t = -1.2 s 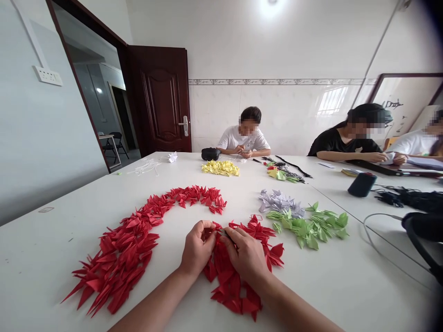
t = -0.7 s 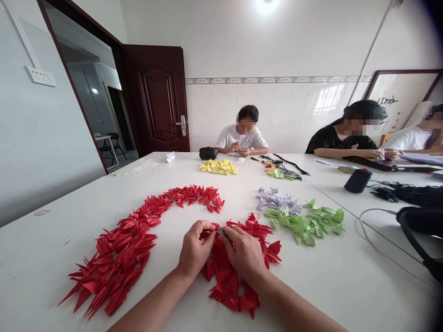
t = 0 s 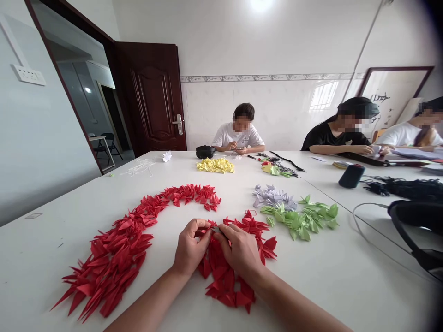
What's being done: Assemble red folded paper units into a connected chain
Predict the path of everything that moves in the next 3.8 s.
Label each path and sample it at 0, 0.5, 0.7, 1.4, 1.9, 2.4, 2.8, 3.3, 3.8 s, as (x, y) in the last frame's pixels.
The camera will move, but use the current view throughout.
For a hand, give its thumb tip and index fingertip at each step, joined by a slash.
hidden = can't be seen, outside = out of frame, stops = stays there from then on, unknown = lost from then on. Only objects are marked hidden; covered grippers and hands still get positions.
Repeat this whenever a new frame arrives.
red folded paper unit: hidden hidden hidden hidden hidden (195, 219) (210, 229) stops
left hand: (209, 231)/(209, 228) (210, 231)/(209, 227) (210, 231)/(210, 228) (202, 225)/(203, 220) (169, 220)/(165, 215) (197, 221)/(199, 216) (206, 232)/(213, 217) (206, 233)/(218, 218) (206, 233)/(217, 218)

